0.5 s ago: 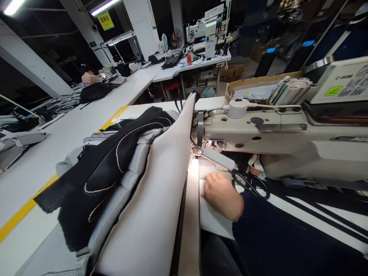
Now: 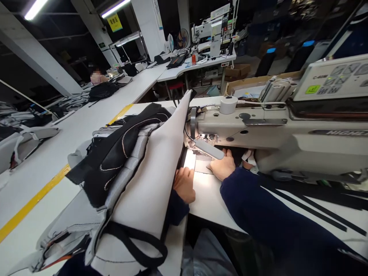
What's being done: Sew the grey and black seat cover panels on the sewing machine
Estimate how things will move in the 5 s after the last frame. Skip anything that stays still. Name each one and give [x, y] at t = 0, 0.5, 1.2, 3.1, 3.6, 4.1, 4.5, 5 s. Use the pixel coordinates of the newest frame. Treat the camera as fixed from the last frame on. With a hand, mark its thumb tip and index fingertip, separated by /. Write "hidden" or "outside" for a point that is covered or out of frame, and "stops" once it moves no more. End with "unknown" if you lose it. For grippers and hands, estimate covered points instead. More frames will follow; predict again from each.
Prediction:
grey and black seat cover: [135, 176] [132, 180] [136, 171] hidden [149, 156] [145, 151] [148, 141] [149, 133]
left hand: [192, 192]/[194, 178] [177, 190]/[181, 186] [187, 194]/[192, 196] unknown
right hand: [208, 167]/[215, 162] [174, 218]/[174, 214] [179, 226]/[170, 224] unknown

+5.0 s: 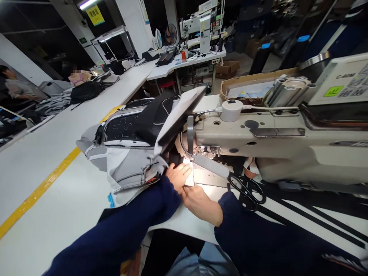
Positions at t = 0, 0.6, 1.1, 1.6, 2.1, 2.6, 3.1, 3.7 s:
grey and black seat cover: [138, 142] [136, 149] [137, 148] [137, 147] [136, 140] stops
left hand: [185, 182]/[189, 173] [178, 190]/[182, 189] [190, 185]/[191, 186] [189, 182]/[192, 184] [191, 167]/[191, 173] [189, 172]/[190, 174] [185, 172]/[190, 174] [185, 172]/[189, 175]
right hand: [188, 193]/[184, 194] [186, 212]/[180, 201] [188, 209]/[182, 201] [190, 196]/[183, 194] [190, 184]/[187, 181] [187, 192]/[184, 183] [194, 182]/[190, 182] [192, 184]/[188, 181]

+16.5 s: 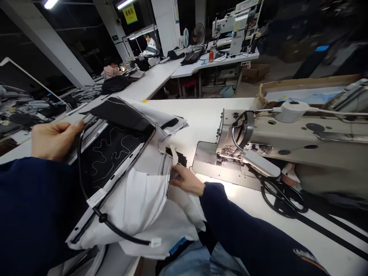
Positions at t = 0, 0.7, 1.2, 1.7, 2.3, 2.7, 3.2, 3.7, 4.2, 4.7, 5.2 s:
grey and black seat cover: [127, 176] [129, 181] [130, 189] [140, 170] [142, 169] [143, 167] [148, 166] [153, 169] stops
right hand: [170, 182]/[171, 173] [186, 204]/[175, 188] [186, 194]/[185, 192] [197, 186]/[194, 187] [195, 187]/[197, 193] [195, 187]/[196, 191] [207, 179]/[206, 181] [224, 178]/[217, 180] [225, 178]/[219, 181] [216, 183]/[216, 185] [219, 183]/[219, 185]

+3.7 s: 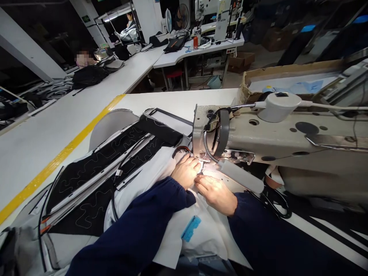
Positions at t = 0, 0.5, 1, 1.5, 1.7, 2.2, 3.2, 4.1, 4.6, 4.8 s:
grey and black seat cover: [118, 184] [117, 185] [120, 185] [119, 184] [121, 183] [121, 184] [123, 182] [124, 182] [125, 165] [128, 162]
left hand: [198, 170]/[201, 165] [200, 171]/[202, 166] [198, 171]/[198, 171] [198, 172]/[199, 171] [198, 170]/[199, 169] [195, 161]/[201, 159] [198, 168]/[198, 169] [197, 165]/[198, 166] [197, 170]/[198, 172] [196, 168]/[196, 170]
right hand: [203, 186]/[196, 188] [205, 185]/[198, 188] [195, 191]/[196, 193] [199, 190]/[199, 192] stops

